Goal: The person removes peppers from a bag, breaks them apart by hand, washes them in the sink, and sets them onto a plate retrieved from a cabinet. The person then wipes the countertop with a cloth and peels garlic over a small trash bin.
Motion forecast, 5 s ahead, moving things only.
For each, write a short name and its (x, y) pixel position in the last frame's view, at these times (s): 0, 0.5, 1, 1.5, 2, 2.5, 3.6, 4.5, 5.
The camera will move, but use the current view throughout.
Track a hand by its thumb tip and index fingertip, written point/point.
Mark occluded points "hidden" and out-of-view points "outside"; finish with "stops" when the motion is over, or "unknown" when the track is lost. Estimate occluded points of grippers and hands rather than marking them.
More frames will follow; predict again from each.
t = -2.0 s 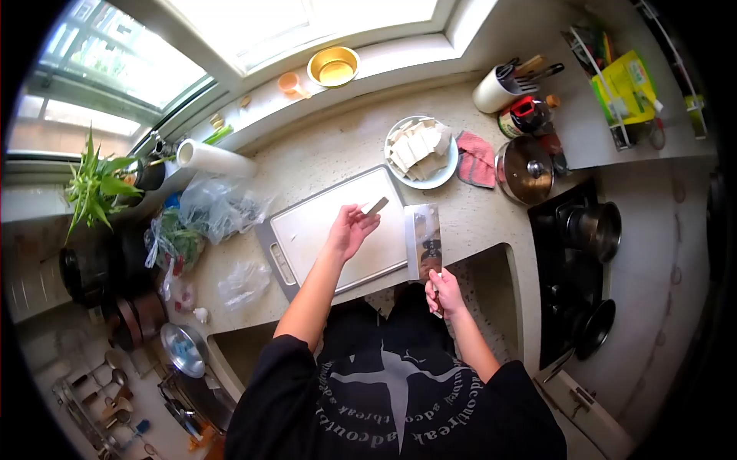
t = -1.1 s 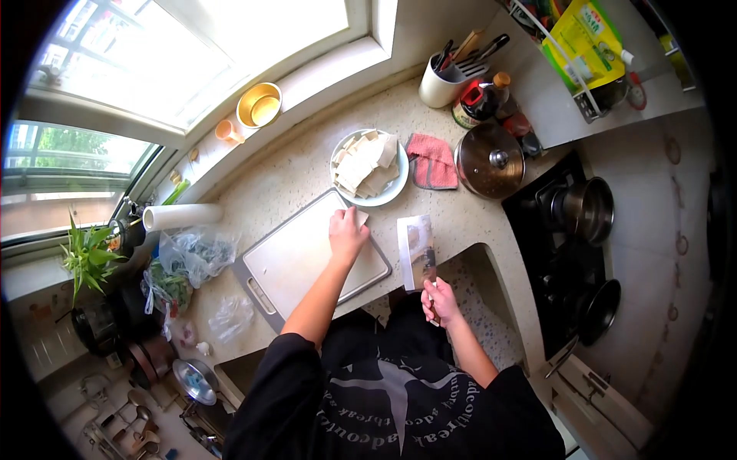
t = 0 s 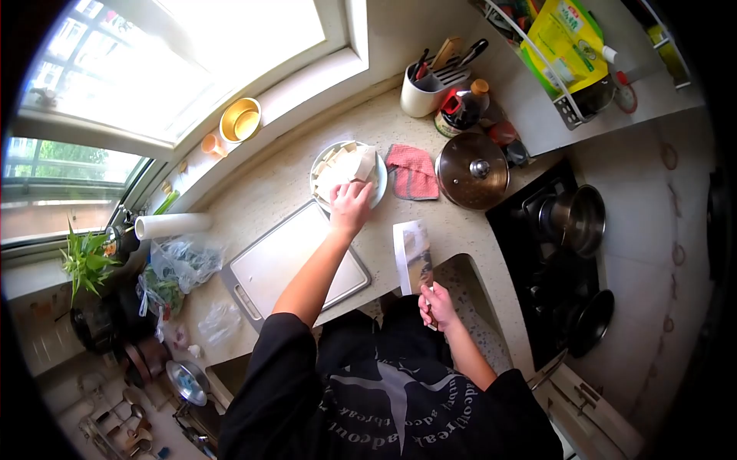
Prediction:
cleaver with wooden handle: (413, 259) (401, 254) (331, 253) (319, 266) (315, 261) (309, 258) stops
small empty clear plastic bag: (219, 323) (219, 323) (219, 323) (219, 323) (219, 323) (222, 322) (223, 333) (254, 404) (316, 444)
left hand: (365, 198)/(371, 184) (342, 234)/(342, 222) (257, 305)/(247, 297) (247, 281)/(244, 279) (212, 325)/(209, 326) (212, 333)/(205, 329) (216, 335)/(216, 326) (255, 405)/(252, 401) (312, 453)/(310, 450)
right hand: (424, 286)/(425, 295) (414, 284)/(414, 290) (345, 292)/(343, 280) (320, 310)/(317, 296) (307, 301)/(306, 288) (297, 304)/(291, 291) (215, 340)/(213, 330) (260, 419)/(235, 411) (314, 444)/(309, 444)

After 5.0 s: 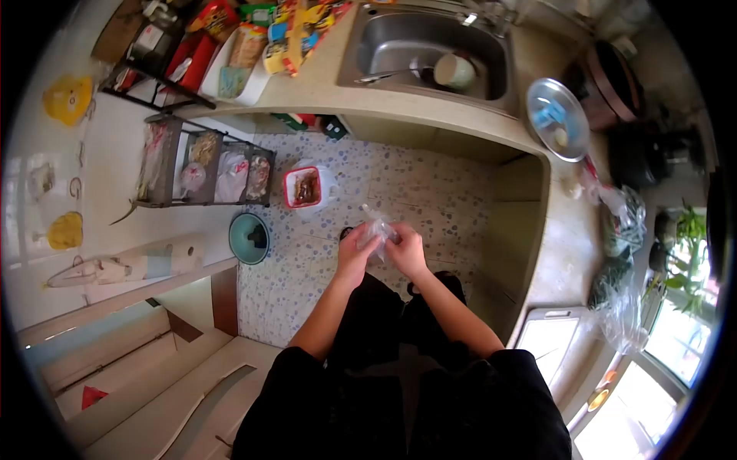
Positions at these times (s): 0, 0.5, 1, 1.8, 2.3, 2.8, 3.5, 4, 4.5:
small empty clear plastic bag: (375, 232) (277, 199) (283, 172) hidden hidden hidden hidden hidden hidden
large clear bag of green peppers: (617, 301) (617, 301) (617, 301) (617, 301) (617, 301) (617, 301) (630, 306) (623, 299) (639, 323)
left hand: (378, 237)/(377, 224) (272, 198)/(269, 192) (261, 195)/(262, 194) (464, 243)/(471, 240) (558, 311)/(559, 305) (607, 300)/(603, 289) (633, 301)/(630, 297) (639, 272)/(631, 275) (635, 315)/(646, 314)
right hand: (385, 241)/(387, 227) (276, 208)/(286, 195) (292, 198)/(301, 190) (484, 315)/(478, 312) (535, 374)/(535, 363) (593, 346)/(596, 349) (621, 314)/(627, 310) (616, 311)/(608, 312) (613, 331)/(621, 320)

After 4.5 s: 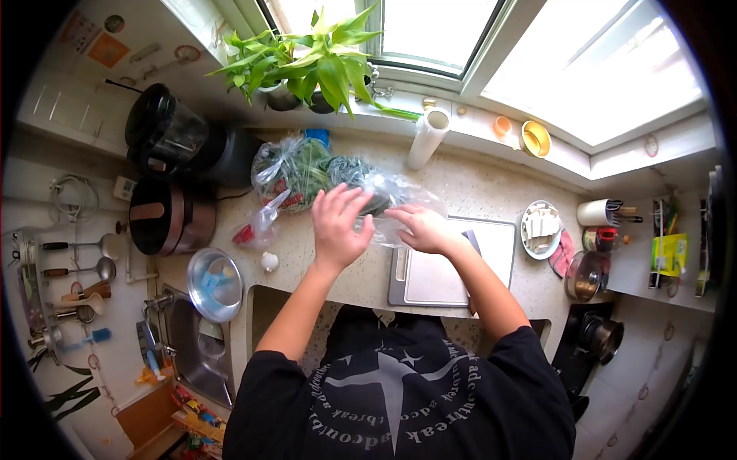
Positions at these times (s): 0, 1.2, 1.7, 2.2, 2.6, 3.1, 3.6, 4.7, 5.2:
large clear bag of green peppers: (382, 200) (353, 201) (357, 206) (342, 198) (342, 198) (358, 210) (372, 213) (372, 201) (372, 201)
thin wrinkled green pepper: hidden hidden hidden (382, 198) (338, 220) (294, 249) (301, 249) (323, 253) (323, 253)
hooked green pepper: hidden hidden hidden hidden hidden hidden hidden (418, 222) (443, 240)
left hand: (368, 220)/(368, 191) (320, 208)/(334, 213) (326, 213)/(337, 223) (319, 217)/(313, 196) (353, 240)/(350, 215) (304, 253)/(296, 248) (308, 261)/(293, 245) (398, 234)/(405, 203) (440, 238)/(444, 220)
right hand: (402, 233)/(390, 213) (388, 204)/(387, 201) (378, 217)/(377, 204) (382, 205)/(380, 203) (360, 235)/(351, 225) (387, 217)/(379, 209) (374, 217)/(374, 214) (442, 224)/(426, 220) (446, 257)/(448, 228)

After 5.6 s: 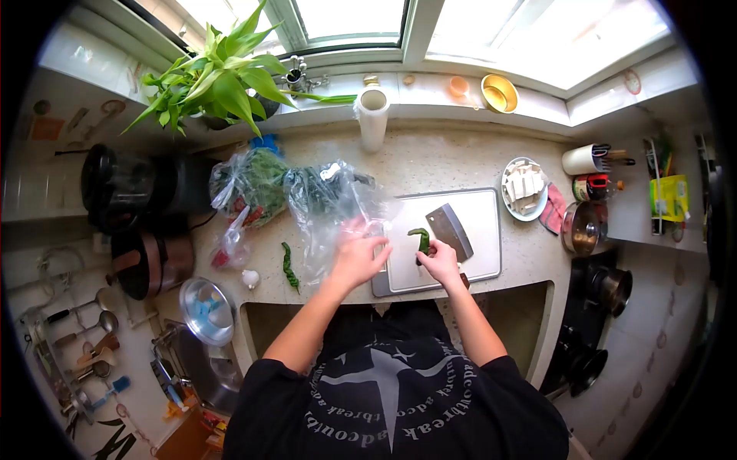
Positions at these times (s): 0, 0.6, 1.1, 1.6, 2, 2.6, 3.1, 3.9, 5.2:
large clear bag of green peppers: (334, 207) (312, 195) (326, 179) (313, 187) (320, 187) (330, 185) (325, 192) (325, 192) (324, 180)
long slender green pepper: hidden hidden hidden hidden hidden (361, 218) (377, 228) (395, 241) (406, 257)
thick curled green pepper: hidden hidden hidden hidden hidden hidden (333, 201) (384, 233) (416, 238)
left hand: (386, 244)/(385, 233) (314, 199)/(310, 159) (309, 192)/(310, 150) (299, 191)/(306, 181) (307, 183)/(310, 181) (313, 179)/(312, 175) (316, 199)/(316, 192) (372, 246)/(371, 236) (334, 173)/(334, 167)
right hand: (417, 254)/(422, 244) (323, 233)/(316, 229) (370, 172)/(365, 165) (334, 183)/(337, 184) (345, 188)/(344, 184) (369, 202)/(361, 197) (380, 216)/(371, 206) (383, 244)/(386, 225) (372, 234)/(367, 202)

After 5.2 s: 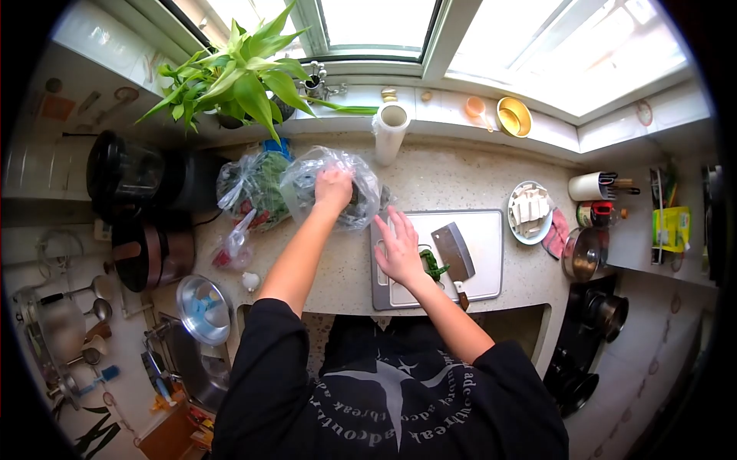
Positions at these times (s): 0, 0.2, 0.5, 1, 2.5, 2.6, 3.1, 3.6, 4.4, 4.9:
thin wrinkled green pepper: (282, 282) (282, 282) (282, 282) (282, 282) (292, 266) (297, 264) (309, 292) (313, 350) (329, 413) (329, 413)
long dark green pepper: hidden hidden (331, 179) (379, 272) (404, 240) stops
left hand: (344, 183)/(345, 178) (351, 184)/(355, 174) (355, 196)/(351, 184) (370, 286)/(374, 290) (292, 279)/(283, 275) (293, 280)/(285, 276) (293, 314)/(291, 305) (284, 383)/(284, 375) (327, 445)/(328, 443) (295, 416)/(293, 409)
right hand: (379, 248)/(377, 217) (378, 249)/(374, 217) (377, 248)/(378, 214) (430, 270)/(435, 252) (327, 289)/(323, 279) (319, 288)/(314, 277) (288, 306)/(286, 296) (286, 387)/(273, 382) (318, 440)/(315, 437) (300, 399)/(293, 393)

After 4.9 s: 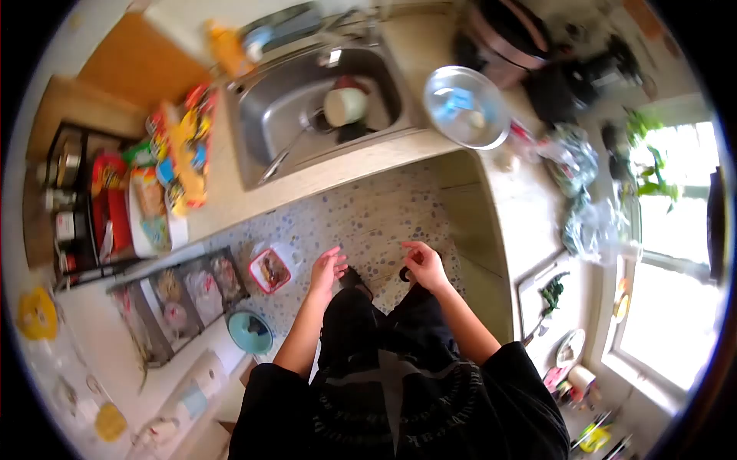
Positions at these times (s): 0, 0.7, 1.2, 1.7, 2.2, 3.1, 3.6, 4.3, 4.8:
large clear bag of green peppers: (592, 228) (592, 228) (592, 228) (592, 228) (588, 220) (631, 156) (615, 149) (605, 151) (605, 151)
left hand: (334, 256)/(338, 249) (536, 217)/(532, 212) (574, 219)/(569, 210) (576, 187)/(569, 180) (596, 207)/(585, 186) (642, 153)/(646, 156) (611, 167)/(611, 137) (552, 197)/(562, 175) (556, 278)/(564, 277)
right hand: (406, 260)/(404, 246) (556, 267)/(565, 261) (586, 265)/(597, 269) (584, 249)/(591, 268) (583, 217)/(579, 217) (579, 217)/(585, 215) (560, 272)/(566, 268) (554, 294)/(564, 290) (548, 308)/(560, 303)

